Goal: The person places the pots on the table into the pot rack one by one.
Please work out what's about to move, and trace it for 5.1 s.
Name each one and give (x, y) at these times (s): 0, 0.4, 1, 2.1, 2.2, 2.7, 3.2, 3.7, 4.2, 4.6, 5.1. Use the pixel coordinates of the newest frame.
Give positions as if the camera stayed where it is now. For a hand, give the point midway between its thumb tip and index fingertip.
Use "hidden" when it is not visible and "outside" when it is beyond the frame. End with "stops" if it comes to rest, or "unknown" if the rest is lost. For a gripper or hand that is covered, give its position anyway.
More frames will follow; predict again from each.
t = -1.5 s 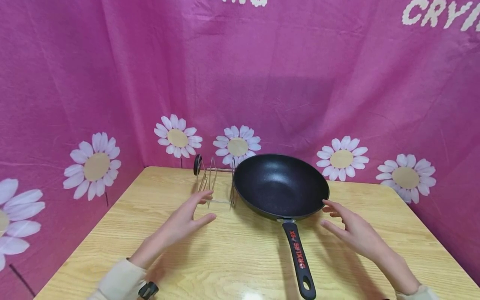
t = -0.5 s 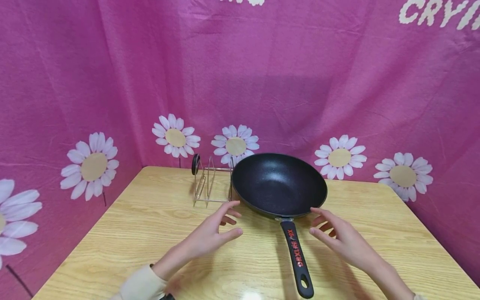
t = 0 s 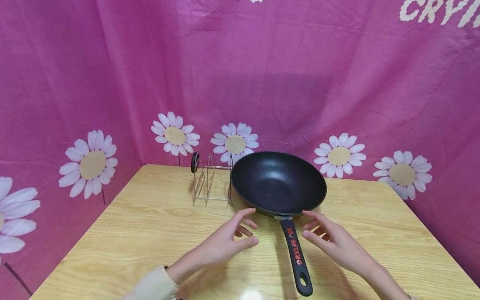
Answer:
left hand: (259, 221) (271, 232) (284, 241) (292, 250) (292, 250) (292, 244) (291, 243) (290, 242) (289, 243) (290, 244) (287, 246)
right hand: (302, 220) (299, 225) (296, 227) (294, 228) (294, 227) (293, 226) (291, 226) (289, 227) stops

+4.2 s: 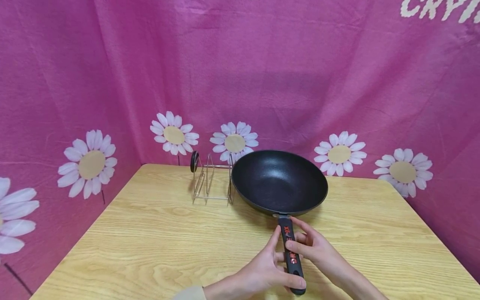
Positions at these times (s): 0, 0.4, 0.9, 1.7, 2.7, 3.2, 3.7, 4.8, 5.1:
black wok with red-lettered handle: (280, 187) (280, 187) (280, 187) (282, 168) (265, 139) (252, 138) (241, 130) (197, 115) (188, 113)
left hand: (289, 242) (290, 243) (287, 245) (289, 242) (276, 233) (262, 231) (256, 233) (224, 228) (217, 229)
right hand: (288, 225) (288, 227) (286, 227) (287, 222) (273, 211) (258, 208) (252, 210) (220, 205) (210, 206)

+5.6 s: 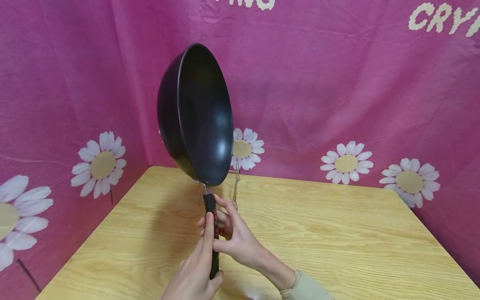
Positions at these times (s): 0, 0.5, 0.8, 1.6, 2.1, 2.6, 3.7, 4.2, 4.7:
black wok with red-lettered handle: (197, 120) (203, 129) (205, 133) (212, 141) (217, 144) (222, 147) (222, 159) (221, 162) (216, 142)
left hand: (221, 240) (223, 243) (224, 243) (228, 247) (232, 249) (236, 251) (243, 260) unknown
right hand: (213, 214) (215, 217) (217, 219) (222, 222) (225, 223) (229, 223) (231, 233) (230, 236) (230, 227)

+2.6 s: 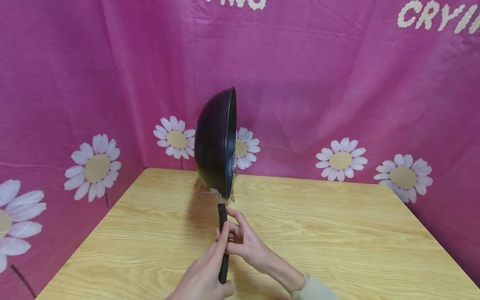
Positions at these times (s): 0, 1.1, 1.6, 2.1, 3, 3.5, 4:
black wok with red-lettered handle: (217, 147) (217, 159) (216, 162) (210, 142) (223, 137) (229, 149) (233, 155)
left hand: (233, 250) (240, 259) unknown
right hand: (225, 223) (227, 233) (226, 236) (226, 226) (230, 211) (233, 219) (234, 221)

